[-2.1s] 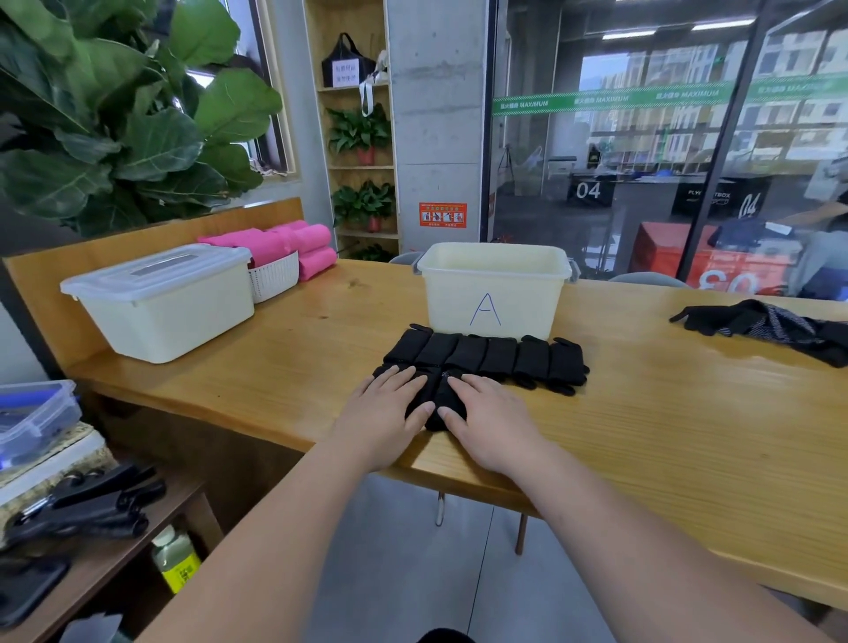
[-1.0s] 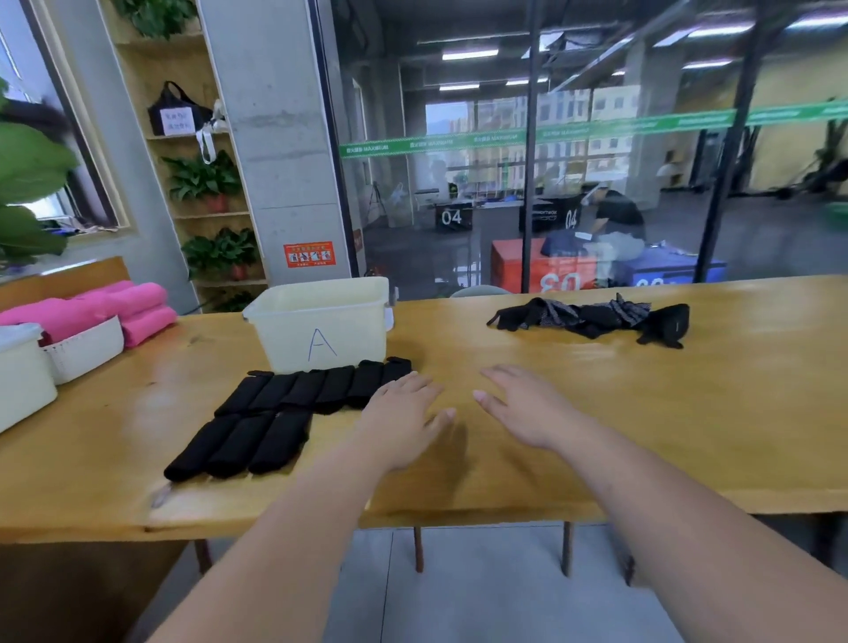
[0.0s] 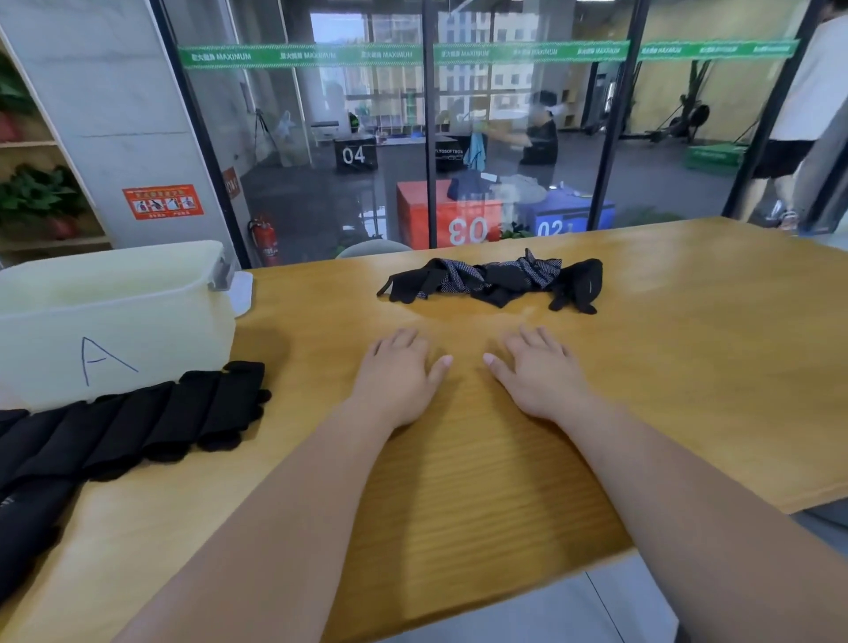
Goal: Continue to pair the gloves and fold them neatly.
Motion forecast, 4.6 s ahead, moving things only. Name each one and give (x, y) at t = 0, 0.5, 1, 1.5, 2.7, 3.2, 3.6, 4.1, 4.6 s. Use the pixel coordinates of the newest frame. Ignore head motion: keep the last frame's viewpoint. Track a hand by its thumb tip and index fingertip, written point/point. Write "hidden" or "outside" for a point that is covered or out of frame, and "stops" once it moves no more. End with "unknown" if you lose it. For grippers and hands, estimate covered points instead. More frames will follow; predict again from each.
black dotted work glove: (578, 285) (578, 285) (567, 287) (508, 306) (449, 373) (408, 403) (376, 422) (383, 422) (370, 402)
pile of black dotted gloves: (474, 280) (474, 280) (459, 282) (419, 289) (258, 379) stops
left hand: (447, 355)/(428, 335) (450, 345)/(428, 314) (449, 346)/(423, 313) (402, 326)/(384, 301) (363, 428)/(357, 388) (343, 426)/(337, 388) (346, 433)/(352, 408) (343, 429)/(344, 408) (310, 407)/(317, 390)
right hand: (488, 354)/(503, 330) (492, 288)/(511, 267) (475, 290)/(495, 278) (411, 314)/(429, 300) (395, 403)/(423, 398) (449, 391)/(424, 370) (428, 395)/(424, 374) (430, 378)/(414, 370) (387, 333)/(382, 293)

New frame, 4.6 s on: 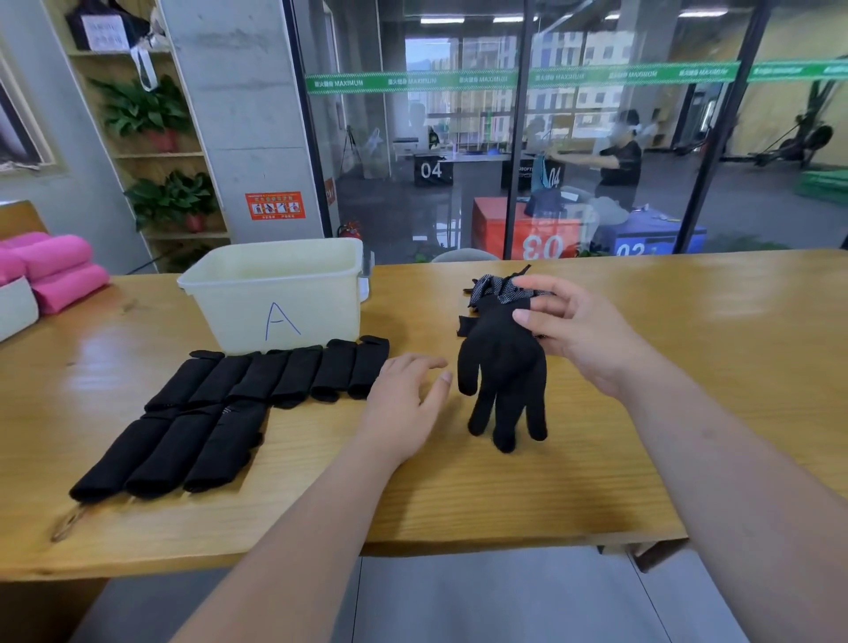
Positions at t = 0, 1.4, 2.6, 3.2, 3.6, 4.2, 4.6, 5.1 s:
black dotted work glove: (505, 367) (501, 389) (522, 398) stops
black dotted work glove: hidden (502, 320) (502, 320) (513, 315) (497, 316) (456, 348) (466, 327) (477, 296)
left hand: (445, 371)/(445, 361) (466, 400)/(461, 370) (490, 361)/(489, 332) (502, 341)/(497, 320) (464, 347)/(463, 332) (459, 383)/(452, 348) (461, 353)/(467, 347) (459, 280)/(461, 281)
right hand: (518, 317)/(515, 286) (484, 410)/(486, 375) (520, 348)/(524, 338) (520, 350)/(522, 340) (520, 347)/(522, 340) (525, 350)/(517, 345) (517, 353)/(507, 349) (532, 340)/(518, 349)

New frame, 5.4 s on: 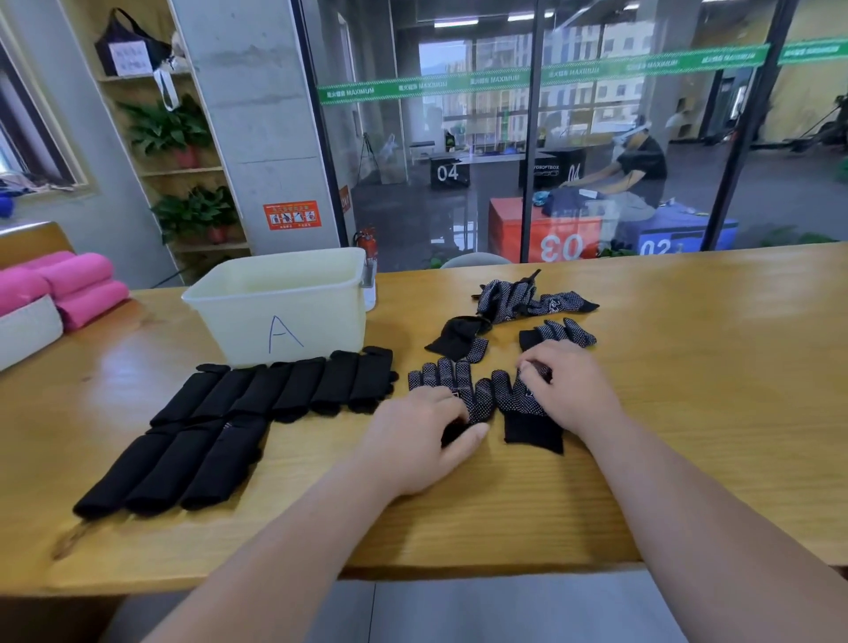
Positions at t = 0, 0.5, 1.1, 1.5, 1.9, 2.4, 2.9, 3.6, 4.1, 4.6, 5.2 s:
black dotted work glove: (529, 408) (518, 417) (524, 419) (545, 470) (557, 484) (552, 431) (543, 427) (547, 446) (543, 439) (541, 419) (540, 414)
black dotted work glove: (449, 392) (443, 400) (440, 398) (446, 418) (447, 440) (452, 416) (453, 413) (444, 428) (446, 426) (449, 417) (459, 427)
left hand: (481, 421)/(460, 424) (463, 412)/(462, 395) (474, 418)/(469, 377) (479, 437)/(477, 397) (478, 415)/(457, 381) (491, 404)/(466, 366) (492, 402)/(467, 367) (496, 434)/(492, 396) (481, 423)/(487, 401) (483, 430)/(473, 419) (464, 404)/(464, 408)
right hand: (526, 366)/(519, 370) (484, 367)/(476, 352) (493, 381)/(509, 356) (502, 414)/(523, 376) (511, 406)/(534, 373) (519, 353)/(540, 337) (515, 397)/(541, 370) (505, 420)/(514, 387) (518, 430)/(503, 410) (529, 430)/(527, 404) (516, 428)/(507, 411)

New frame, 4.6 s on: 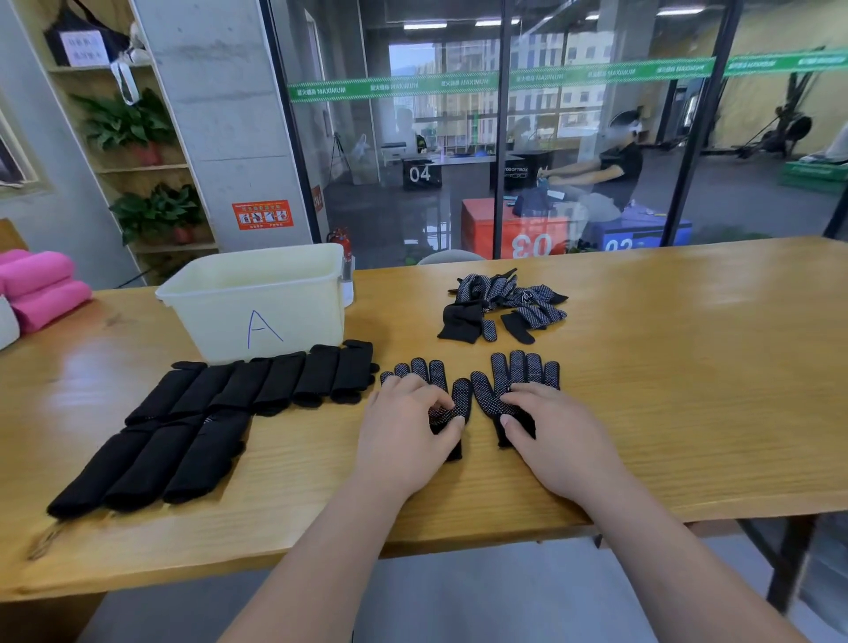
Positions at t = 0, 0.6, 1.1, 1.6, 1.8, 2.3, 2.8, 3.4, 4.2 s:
black dotted work glove: (517, 394) (516, 385) (499, 424) (499, 424) (499, 424) (499, 424) (499, 424) (478, 394) (486, 390)
black dotted work glove: (431, 402) (440, 409) (466, 415) (484, 382) (511, 343) (514, 362) (489, 385) (491, 389) (493, 390)
left hand: (462, 413)/(453, 404) (445, 389)/(445, 392) (437, 385)/(444, 384) (433, 386)/(437, 374) (444, 395)/(442, 376) (483, 421)/(464, 386) (486, 427)/(461, 384) (492, 430)/(444, 357) (473, 424)/(461, 385)
right hand: (506, 411)/(503, 389) (494, 408)/(485, 394) (499, 428)/(505, 431) (511, 349)/(508, 348) (528, 286)/(513, 279) (521, 296)/(511, 284) (498, 401)/(487, 393) (505, 425)/(492, 414) (498, 429)/(496, 431)

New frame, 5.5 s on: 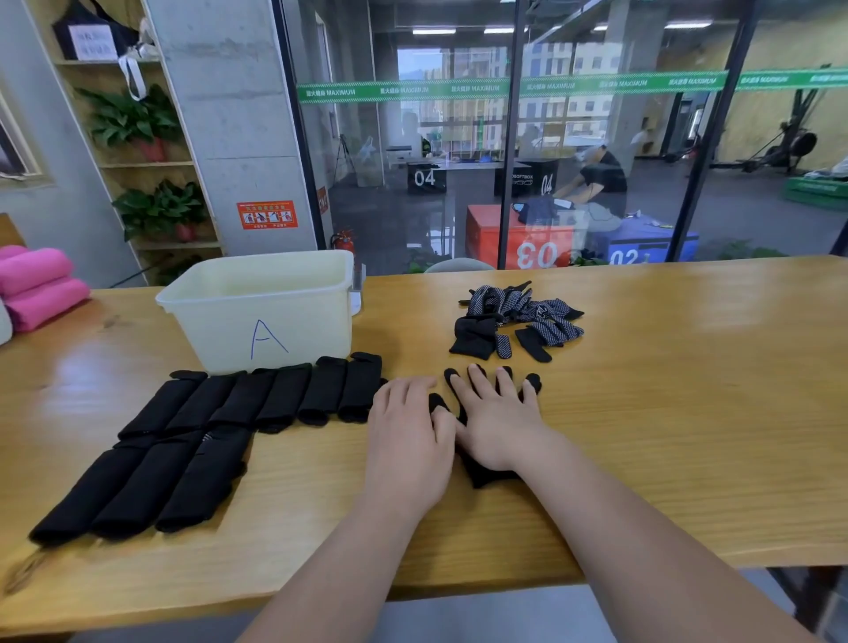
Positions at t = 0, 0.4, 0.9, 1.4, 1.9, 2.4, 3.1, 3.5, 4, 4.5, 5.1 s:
black dotted work glove: (490, 431) (472, 453) (474, 445) (477, 436) (480, 427) (488, 430) (489, 425) (491, 420) (492, 436) (492, 427) (495, 428)
black dotted work glove: (490, 427) (476, 440) (477, 430) (478, 419) (481, 410) (487, 414) (487, 413) (488, 407) (488, 422) stops
left hand: (434, 406)/(435, 379) (442, 415)/(446, 398) (457, 417)/(456, 395) (439, 428)/(458, 412) (462, 451)/(476, 425) (463, 428)/(461, 418) (478, 438)/(467, 417) (466, 424)/(467, 404) (461, 420)/(458, 394) (466, 423)/(463, 410) (460, 422)/(457, 394)
right hand: (441, 410)/(457, 369) (462, 399)/(466, 366) (494, 432)/(490, 397) (483, 469)/(483, 450) (491, 444)/(491, 435) (507, 432)/(508, 425) (506, 435)/(511, 427) (512, 434)/(505, 406) (515, 421)/(514, 398) (522, 434)/(506, 417) (521, 425)/(511, 391)

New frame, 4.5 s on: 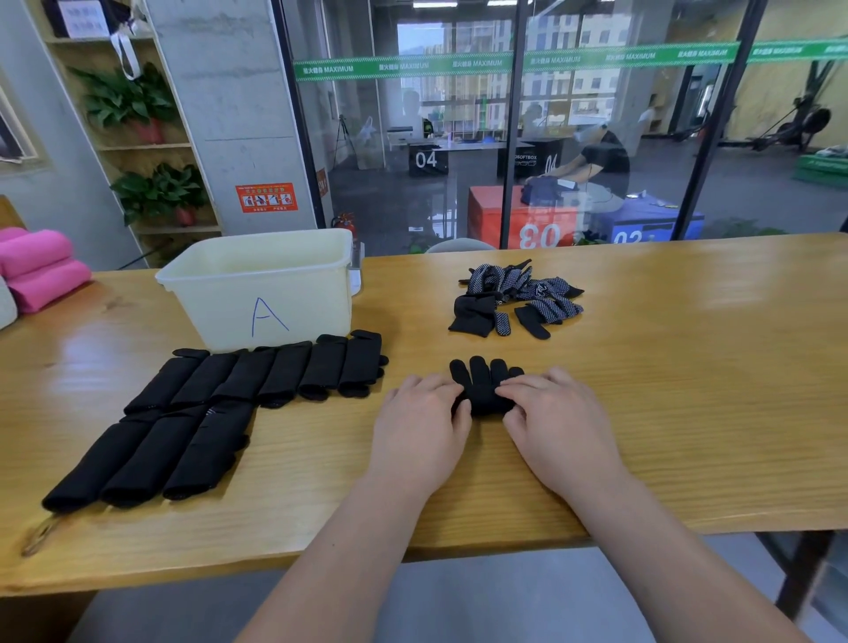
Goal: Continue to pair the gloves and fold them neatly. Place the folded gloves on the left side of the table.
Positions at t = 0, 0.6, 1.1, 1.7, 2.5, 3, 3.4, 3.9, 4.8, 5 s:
black dotted work glove: (485, 392) (487, 392) (486, 402) (489, 397) (475, 413) (470, 415) (388, 445) (294, 453) (249, 446) (248, 447)
black dotted work glove: (485, 390) (487, 390) (486, 402) (489, 397) (475, 413) (470, 415) (388, 445) (294, 453) (249, 446) (248, 447)
left hand: (464, 397)/(461, 385) (458, 395)/(455, 369) (458, 389)/(454, 367) (479, 409)/(477, 380) (446, 392)/(447, 375) (428, 424)/(424, 391) (350, 449)/(350, 408) (231, 455)/(236, 417) (206, 447)/(205, 404) (212, 444)/(202, 402)
right hand: (519, 407)/(504, 391) (517, 399)/(508, 365) (519, 388)/(524, 372) (507, 401)/(498, 389) (473, 411)/(465, 371) (479, 414)/(465, 378) (388, 446)/(381, 401) (286, 454)/(290, 408) (237, 454)/(253, 398) (245, 434)/(265, 383)

